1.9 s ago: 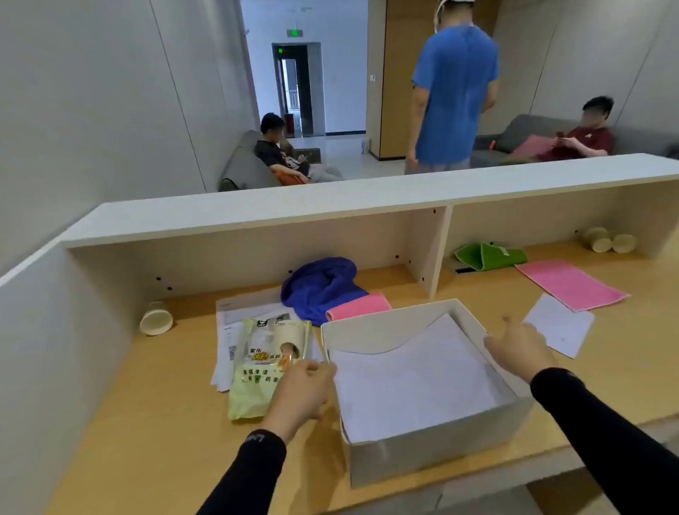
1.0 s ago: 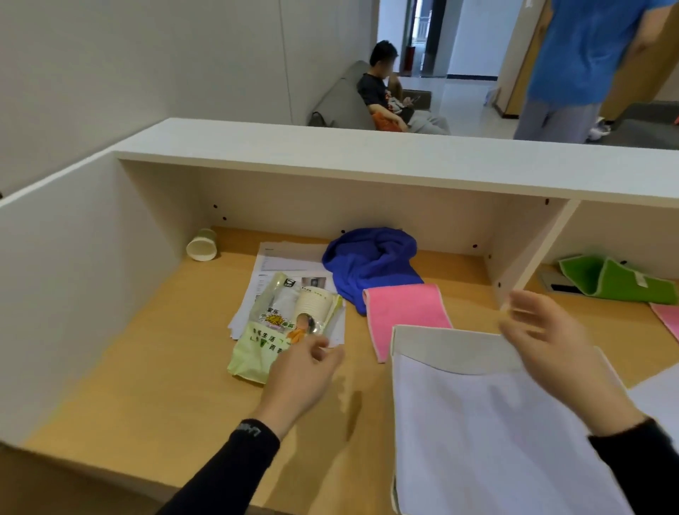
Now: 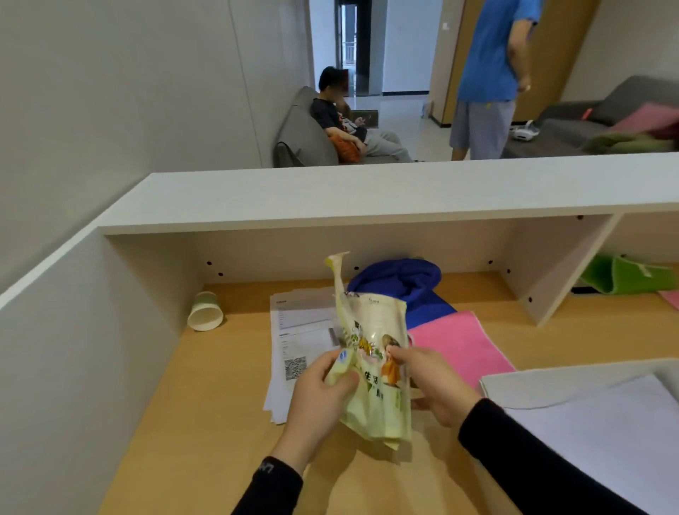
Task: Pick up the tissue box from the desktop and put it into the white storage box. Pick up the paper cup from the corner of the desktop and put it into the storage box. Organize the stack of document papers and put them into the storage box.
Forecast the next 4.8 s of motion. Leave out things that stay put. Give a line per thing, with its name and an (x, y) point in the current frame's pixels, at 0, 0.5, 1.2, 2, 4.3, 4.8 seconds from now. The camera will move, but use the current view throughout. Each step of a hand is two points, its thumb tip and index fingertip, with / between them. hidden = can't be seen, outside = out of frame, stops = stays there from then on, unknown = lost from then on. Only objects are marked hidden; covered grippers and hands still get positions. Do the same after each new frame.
light green plastic package: (371, 366) (656, 462) hidden hidden hidden (543, 418)
stack of printed papers: (302, 345) (302, 345) (302, 345) (302, 345) (323, 351) (313, 346)
left hand: (353, 373)/(360, 354) (629, 442)/(639, 419) (241, 344)/(242, 332) (207, 330)/(202, 309) (290, 347)/(282, 354) (282, 344)/(288, 336)
right hand: (387, 349)/(381, 364) outside (300, 322)/(308, 307) (218, 322)/(213, 312) (364, 348)/(377, 357) (358, 347)/(365, 354)

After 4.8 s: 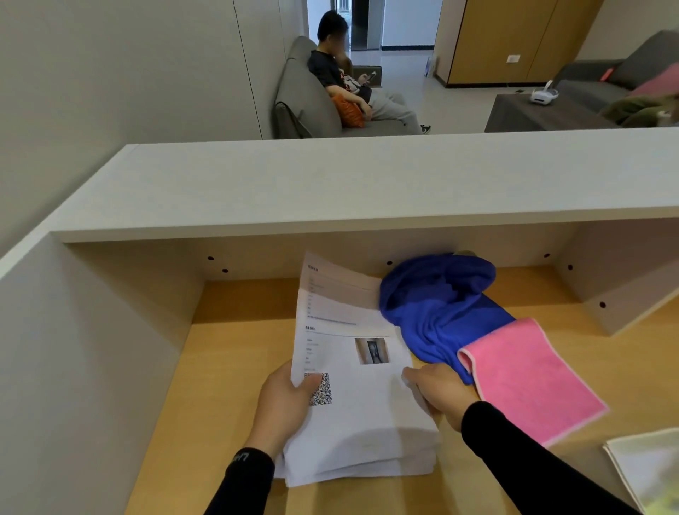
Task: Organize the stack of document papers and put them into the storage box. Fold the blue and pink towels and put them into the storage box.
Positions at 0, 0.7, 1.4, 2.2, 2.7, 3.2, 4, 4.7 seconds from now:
stack of printed papers: (355, 377) (378, 331) (463, 329) (666, 506) outside outside stops
blue and pink towels: (477, 340) (477, 340) (477, 340) (477, 340) (477, 340) (477, 340) (461, 342) (497, 326)
left hand: (315, 374)/(321, 362) (321, 393)/(328, 381) (387, 387)/(386, 368) outside outside (485, 362)/(479, 351) (431, 321)/(398, 293) (484, 268)/(492, 264)
right hand: (406, 371)/(419, 385) (471, 323)/(481, 309) (594, 313)/(584, 289) outside outside (619, 346)/(602, 325) (488, 332)/(491, 339) (553, 295)/(563, 303)

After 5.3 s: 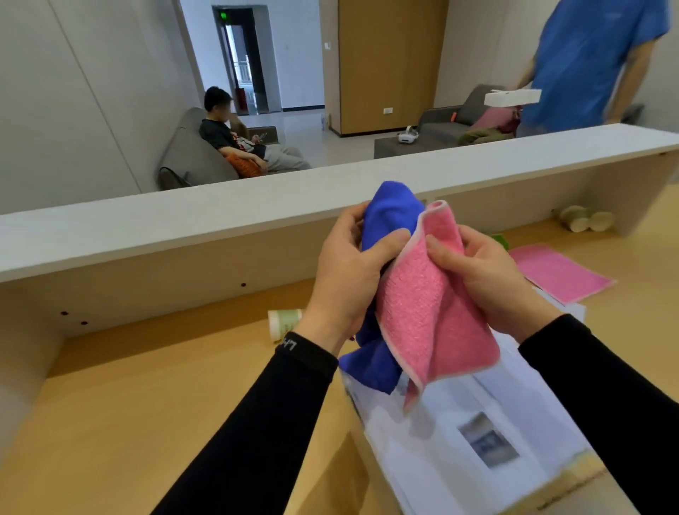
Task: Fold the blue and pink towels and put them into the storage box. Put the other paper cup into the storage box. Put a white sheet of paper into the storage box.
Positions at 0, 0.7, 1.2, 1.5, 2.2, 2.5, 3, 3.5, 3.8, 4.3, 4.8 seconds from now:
blue and pink towels: (414, 292) (469, 422) (447, 403) stops
green and white paper cup: (284, 324) (284, 324) (311, 358) (323, 374) (304, 296) (390, 280) (547, 368) (559, 406) stops
left hand: (406, 232)/(386, 204) (438, 384)/(433, 394) (355, 328)/(354, 328) (308, 366)/(318, 365) (301, 294)/(308, 281) (384, 270)/(387, 252) (532, 350)/(515, 321) (580, 341)/(515, 301) (554, 268)/(531, 270) (560, 259)/(556, 268) (544, 323)/(545, 324)
right hand: (418, 244)/(419, 241) (451, 381)/(456, 374) (414, 306)/(421, 295) (331, 327)/(328, 320) (327, 286)/(322, 285) (406, 260)/(399, 261) (555, 347)/(541, 344) (567, 336)/(550, 335) (580, 275)/(571, 276) (589, 264)/(581, 266) (580, 292)/(565, 294)

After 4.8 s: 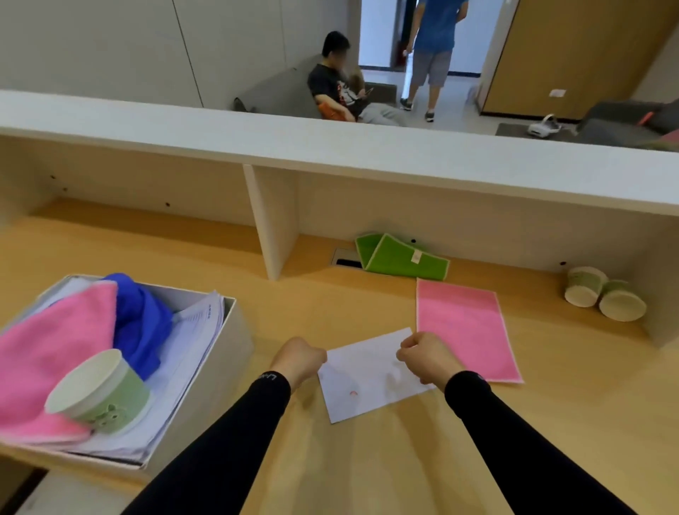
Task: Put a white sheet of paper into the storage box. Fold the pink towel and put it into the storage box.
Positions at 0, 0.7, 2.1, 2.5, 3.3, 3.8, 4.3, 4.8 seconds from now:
white storage box: (122, 377) (122, 377) (122, 377) (122, 377) (243, 333) (245, 318) stops
white sheet of paper: (371, 374) (372, 360) (127, 340) (269, 275) stops
left hand: (321, 358)/(313, 358) (334, 331)/(342, 334) (127, 338)/(127, 318) (29, 276)/outside (147, 272)/(155, 308) (294, 197)/(302, 199) (446, 309)/(446, 313) (455, 348)/(453, 353)
right hand: (402, 352)/(401, 349) (412, 356)/(424, 346) (183, 334)/(186, 316) (186, 348)/(218, 337) (335, 294)/(331, 293) (391, 271)/(402, 272) (517, 327)/(525, 323) (510, 354)/(498, 346)

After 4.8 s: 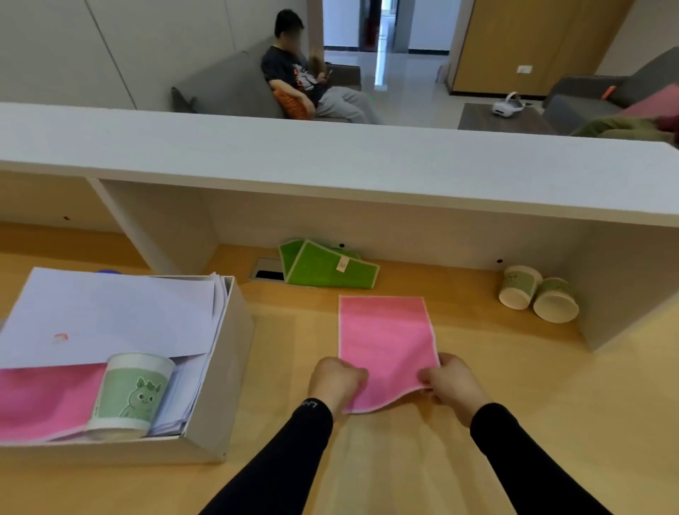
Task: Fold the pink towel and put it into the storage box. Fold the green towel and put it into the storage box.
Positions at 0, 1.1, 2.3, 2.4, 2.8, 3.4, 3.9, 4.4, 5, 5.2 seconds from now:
pink towel: (387, 350) (14, 368) outside stops
green towel: (327, 264) (327, 264) (327, 264) (327, 264) (330, 265) (332, 265) (157, 223) (72, 335) (82, 327) (82, 327)
left hand: (366, 375)/(362, 382) outside (263, 253)/(265, 253) (277, 256)/(277, 252) (315, 284)/(310, 269) (295, 260)/(301, 249) (95, 196)/(84, 194) (24, 350)/(79, 330) (8, 287)/(67, 270) (82, 258)/(127, 249)
right hand: (426, 379)/(416, 369) (56, 285)/(41, 236) (332, 281)/(349, 266) (349, 280)/(365, 266) (358, 284)/(363, 271) (354, 276)/(354, 249) (209, 222)/(186, 209) (89, 334)/(109, 324) (100, 292)/(106, 293) (151, 268)/(160, 272)

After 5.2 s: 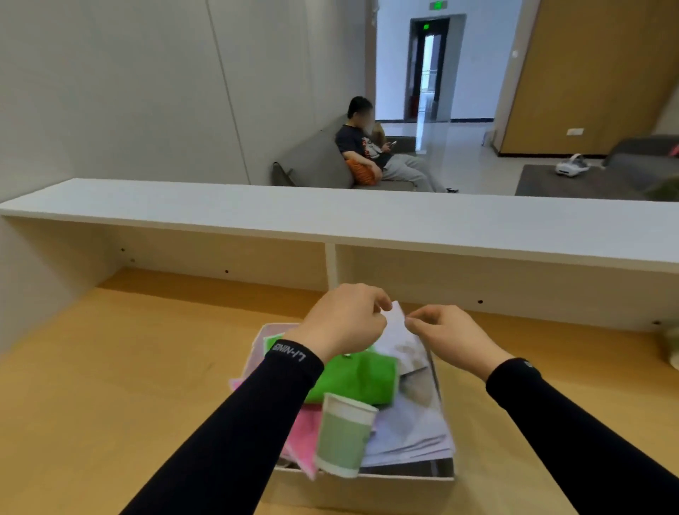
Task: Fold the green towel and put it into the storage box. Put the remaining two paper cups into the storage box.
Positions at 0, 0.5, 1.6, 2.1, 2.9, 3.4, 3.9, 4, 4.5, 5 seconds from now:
green and white paper cup: outside outside outside outside (553, 323) (297, 342) (296, 378) (296, 379) (313, 389) (313, 389)
left hand: (379, 309)/(395, 303) (633, 342)/(632, 340) outside/(675, 337) outside/(667, 318) (535, 308)/(544, 311) (268, 342)/(275, 351) (282, 401)/(274, 375) (285, 412)/(261, 365) (346, 326)/(351, 312) outside/(676, 352)
right hand: (407, 319)/(401, 322) outside/(677, 353) outside outside (571, 293)/(556, 300) (350, 345)/(347, 321) (360, 349)/(360, 335) (360, 347)/(358, 333) (404, 337)/(399, 324) outside

